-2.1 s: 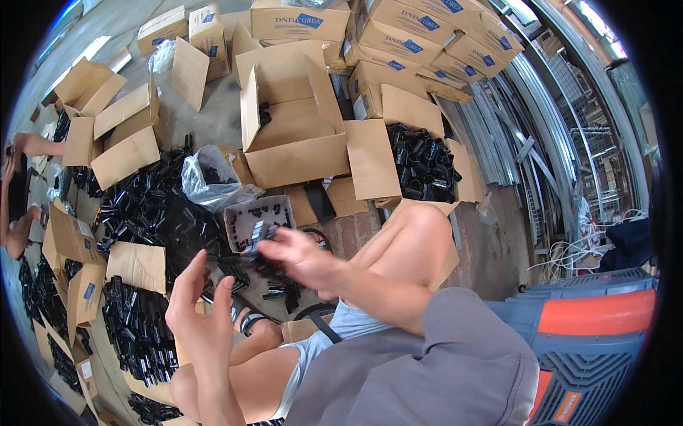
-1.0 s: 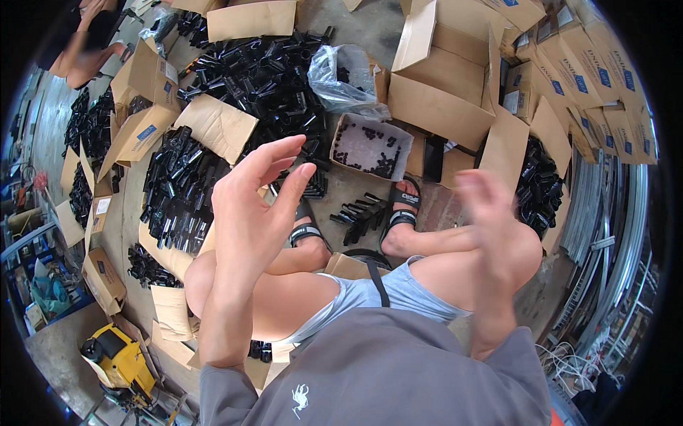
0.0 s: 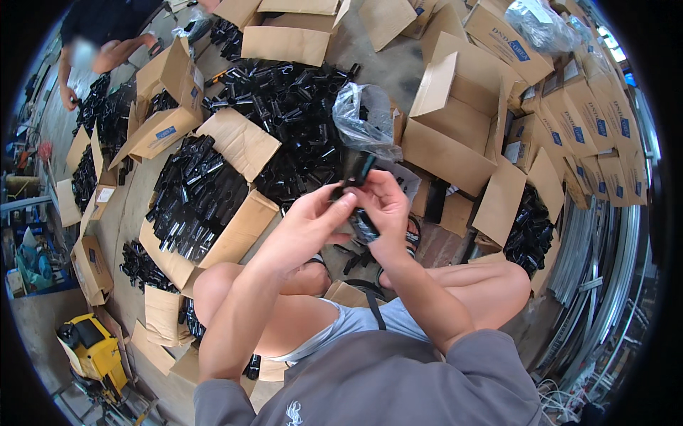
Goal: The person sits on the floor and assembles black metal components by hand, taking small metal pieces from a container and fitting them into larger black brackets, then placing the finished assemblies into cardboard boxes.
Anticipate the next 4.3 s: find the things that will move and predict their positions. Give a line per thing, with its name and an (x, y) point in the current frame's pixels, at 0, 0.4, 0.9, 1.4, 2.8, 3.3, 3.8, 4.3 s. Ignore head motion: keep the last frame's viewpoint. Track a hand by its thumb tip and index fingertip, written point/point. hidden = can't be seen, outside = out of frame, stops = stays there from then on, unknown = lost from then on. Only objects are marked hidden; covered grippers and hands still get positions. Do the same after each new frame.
black metal bracket: (357, 192) (277, 154) (287, 137) (289, 137) (353, 160) (364, 157) (371, 152) (373, 156)
left hand: (347, 198)/(348, 186) (286, 155)/(287, 143) (302, 156)/(294, 142) (304, 161)/(289, 138) (350, 190)/(324, 149) (361, 193)/(340, 143) (367, 201)/(354, 156) (356, 196)/(354, 173)
right hand: (353, 191)/(358, 174) (339, 208)/(335, 201) (337, 233)/(336, 230) (334, 235)/(338, 232) (381, 168)/(383, 141) (378, 161)/(385, 141) (388, 153)/(391, 127) (373, 165)/(384, 136)

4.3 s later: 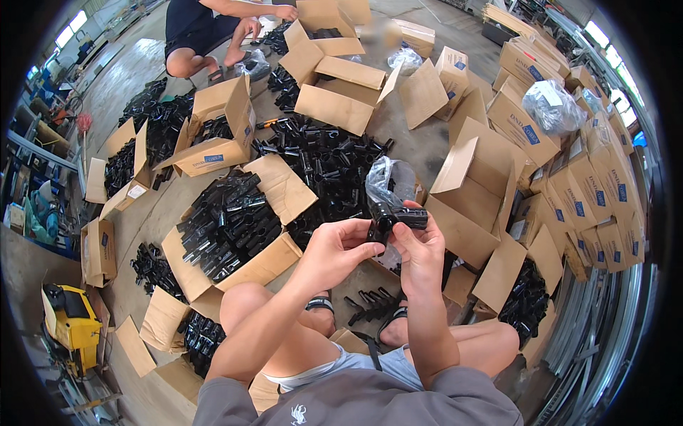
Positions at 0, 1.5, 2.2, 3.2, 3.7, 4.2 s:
black metal bracket: (397, 218) (395, 223) (377, 228) (358, 202) (343, 191) (351, 207)
small black bolt: hidden hidden hidden hidden (403, 177) (412, 194)
left hand: (380, 246)/(380, 229) (383, 249)/(379, 229) (381, 241)/(376, 227) (359, 215)/(349, 190) (350, 199)/(340, 186) (355, 220)/(344, 198)
right hand: (397, 224)/(407, 204) (400, 232)/(415, 209) (396, 232)/(398, 205) (397, 182)/(396, 185) (408, 171)/(410, 171) (410, 204)/(411, 185)

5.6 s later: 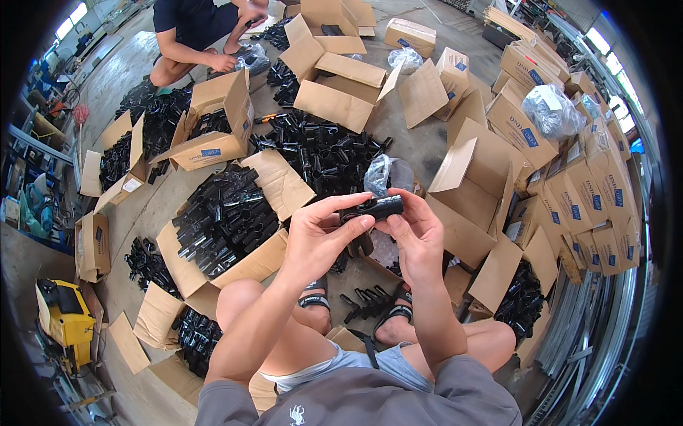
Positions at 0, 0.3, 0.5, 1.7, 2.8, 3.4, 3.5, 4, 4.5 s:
black metal bracket: (371, 209) (375, 210) (379, 215) (359, 205) (361, 200) (365, 198) (364, 197) (366, 201) (367, 203)
left hand: (370, 221)/(369, 194) (367, 221)/(367, 199) (374, 226)/(376, 202) (352, 205)/(352, 194) (351, 202)/(350, 190) (361, 209)/(353, 187) (360, 209)/(353, 187) (365, 216)/(358, 190) (367, 217)/(361, 190)
right hand: (391, 217)/(393, 190) (397, 223)/(399, 197) (402, 226)/(406, 197) (402, 249)/(401, 250) (378, 210)/(383, 202) (367, 211)/(373, 203) (367, 212)/(373, 204) (374, 213)/(370, 204) (377, 215)/(377, 206)

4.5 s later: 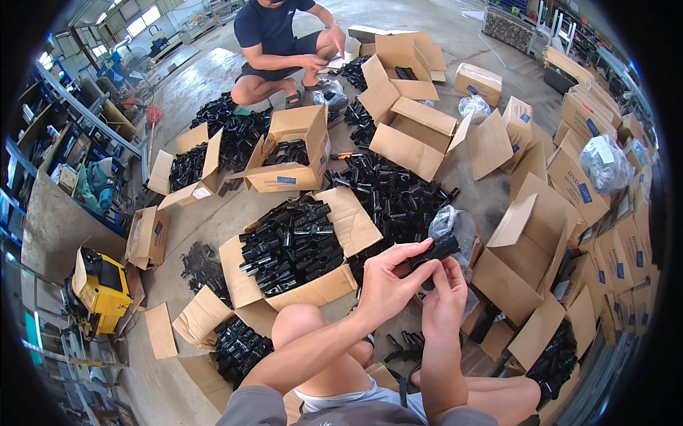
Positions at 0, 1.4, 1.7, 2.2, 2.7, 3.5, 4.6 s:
black metal bracket: (432, 253) (426, 258) (431, 278) (423, 286) (421, 279) (434, 280) (422, 274)
left hand: (430, 266)/(429, 241) (415, 256)/(406, 236) (427, 296)/(434, 267) (419, 303)/(422, 283) (422, 291)/(424, 268) (432, 291)/(435, 269) (423, 285)/(421, 264)
right hand: (440, 265)/(440, 257) (430, 269)/(431, 257) (453, 280)/(444, 268) (428, 299)/(440, 278) (443, 283)/(440, 271) (455, 227)/(453, 230) (454, 268)/(450, 262)

